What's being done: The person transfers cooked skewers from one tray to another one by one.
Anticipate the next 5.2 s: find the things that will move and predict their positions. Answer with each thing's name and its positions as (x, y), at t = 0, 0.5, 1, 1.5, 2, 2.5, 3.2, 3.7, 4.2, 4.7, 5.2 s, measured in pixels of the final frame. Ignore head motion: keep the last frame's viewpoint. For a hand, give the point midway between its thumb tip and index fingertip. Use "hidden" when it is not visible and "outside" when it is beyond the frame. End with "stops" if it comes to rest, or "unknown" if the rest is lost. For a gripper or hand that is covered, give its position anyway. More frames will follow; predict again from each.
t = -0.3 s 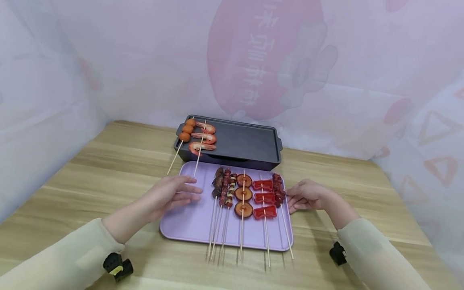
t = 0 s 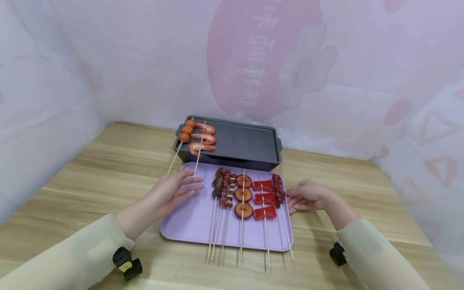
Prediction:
shrimp skewer: (201, 143) (201, 143) (202, 142) (204, 142) (204, 139) (202, 133) (198, 153) (197, 167) (196, 179) (196, 195) (196, 194)
left hand: (186, 171) (193, 164) (196, 163) (200, 163) (200, 161) (197, 160) (190, 186) (188, 198) (186, 211) (181, 230) (183, 225)

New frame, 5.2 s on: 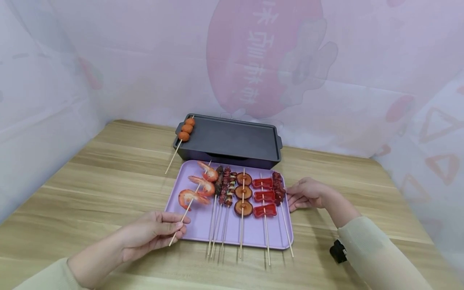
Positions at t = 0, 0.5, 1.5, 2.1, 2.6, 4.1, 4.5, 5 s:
left hand: (183, 223) (187, 225) (184, 217) (156, 168) (161, 152) (174, 154) (177, 155) (176, 158)

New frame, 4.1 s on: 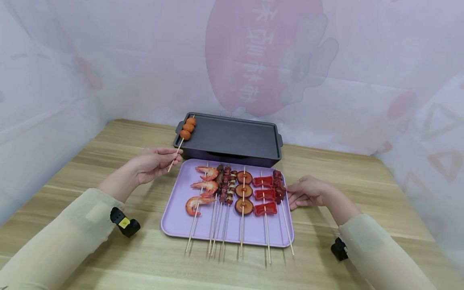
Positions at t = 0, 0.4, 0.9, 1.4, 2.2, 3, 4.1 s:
orange meatball skewer: (185, 135) (186, 136) (185, 136) (182, 143) (186, 172) (181, 188) hidden
left hand: (174, 153) (177, 154) (176, 157) (172, 167) (169, 202) (160, 217) unknown

